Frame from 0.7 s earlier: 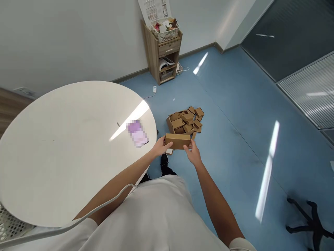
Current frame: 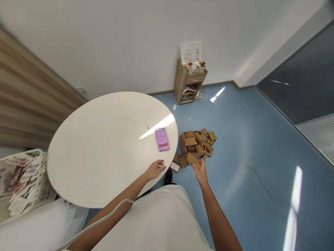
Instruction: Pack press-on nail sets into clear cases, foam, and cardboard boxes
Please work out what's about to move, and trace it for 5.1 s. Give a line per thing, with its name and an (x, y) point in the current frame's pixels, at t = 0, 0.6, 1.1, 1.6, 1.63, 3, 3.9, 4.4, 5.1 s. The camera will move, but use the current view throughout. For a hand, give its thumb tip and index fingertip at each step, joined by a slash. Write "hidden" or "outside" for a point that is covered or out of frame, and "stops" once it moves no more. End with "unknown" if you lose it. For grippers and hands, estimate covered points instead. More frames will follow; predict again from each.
press-on nail card: hidden hidden hidden hidden hidden (13, 178) (7, 183) outside outside
left hand: (165, 167)/(164, 162) (93, 200)/(96, 193) (70, 226)/(76, 216) outside/(49, 243) outside/(45, 246) (11, 192)/(17, 186) outside/(0, 189) outside outside/(14, 235)
right hand: (194, 164)/(202, 159) (121, 189)/(124, 182) (100, 197)/(102, 192) (59, 220)/(66, 214) (54, 223)/(62, 216) (25, 176)/(27, 170) (14, 183)/(18, 174) outside outside/(41, 236)

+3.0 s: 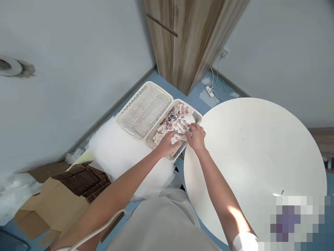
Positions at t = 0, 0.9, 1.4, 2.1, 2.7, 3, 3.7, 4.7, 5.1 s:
press-on nail card: (181, 125) (178, 127) (169, 181) outside outside outside outside (245, 245) (232, 220)
left hand: (180, 142)/(177, 132) (175, 135)/(172, 125) (162, 183)/(160, 167) outside/(203, 229) outside outside/(266, 246) outside/(260, 237) (230, 245)/(236, 218) (219, 218)/(225, 203)
right hand: (187, 132)/(187, 126) (181, 132)/(184, 125) (179, 181)/(179, 171) outside outside outside outside/(266, 236) outside/(256, 238) (230, 232)/(238, 214)

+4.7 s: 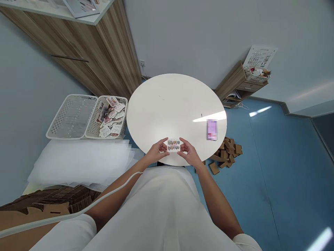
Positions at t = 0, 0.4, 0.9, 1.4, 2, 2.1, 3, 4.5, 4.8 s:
press-on nail card: (174, 145) (175, 146) (174, 148) (175, 149) (175, 147) (175, 147) (178, 138) (144, 130) (142, 130)
left hand: (170, 154)/(169, 139) (169, 152)/(170, 141) (170, 154)/(171, 148) (171, 157)/(171, 147) (171, 156)/(169, 148) (171, 157)/(169, 148) (174, 148)/(172, 141) (142, 140)/(139, 134) (140, 142)/(136, 136)
right hand: (178, 153)/(180, 139) (177, 153)/(180, 142) (174, 154)/(179, 145) (174, 154)/(180, 146) (177, 154)/(181, 148) (177, 154)/(181, 148) (180, 144)/(183, 139) (148, 138)/(150, 131) (149, 138)/(148, 131)

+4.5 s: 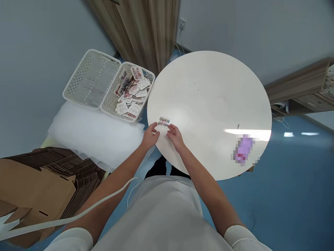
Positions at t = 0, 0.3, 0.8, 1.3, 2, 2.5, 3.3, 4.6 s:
clear hinged plastic case: hidden hidden hidden hidden (88, 103) (82, 101) (134, 124) (196, 170)
left hand: (159, 133)/(157, 123) (156, 134)/(153, 125) (139, 148)/(139, 141) (91, 118)/(90, 110) (78, 104)/(73, 91) (72, 103)/(67, 91) (130, 124)/(128, 105) (198, 167)/(200, 159)
right hand: (167, 135)/(170, 125) (168, 135)/(169, 125) (163, 136)/(162, 130) (109, 107)/(110, 104) (90, 109)/(93, 100) (86, 108)/(91, 98) (142, 128)/(144, 125) (203, 168)/(203, 165)

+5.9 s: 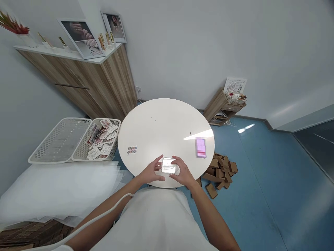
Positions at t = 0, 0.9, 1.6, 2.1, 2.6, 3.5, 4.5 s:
clear hinged plastic case: (169, 165) (166, 170) (166, 170) (165, 169) (164, 168) (169, 162) (170, 151)
left hand: (165, 177)/(164, 157) (164, 180)/(164, 160) (159, 178)/(160, 162) (159, 185)/(160, 169) (160, 183)/(159, 168) (163, 175)/(162, 165) (165, 166)/(164, 158)
right hand: (171, 177)/(171, 165) (169, 180)/(169, 167) (167, 179)/(169, 167) (171, 160)/(168, 166) (175, 164)/(170, 165) (173, 169)/(172, 165) (174, 163)/(173, 157)

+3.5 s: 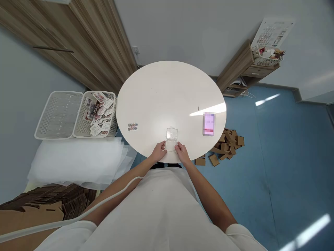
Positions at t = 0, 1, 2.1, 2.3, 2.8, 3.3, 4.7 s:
press-on nail card: (133, 126) (133, 126) (133, 126) (133, 126) (133, 127) (134, 127) (157, 133)
clear hinged plastic case: (172, 139) (173, 128) stops
left hand: (166, 152)/(165, 142) (168, 143)/(167, 135) (156, 144)/(154, 138) (135, 140)/(132, 135) (131, 133)/(128, 123) (131, 133)/(131, 124) (154, 138)/(156, 127)
right hand: (176, 146)/(175, 142) (177, 140)/(177, 134) (179, 138)/(181, 131) (167, 135)/(166, 130) (139, 133)/(139, 123) (140, 133)/(139, 125) (162, 139)/(163, 128)

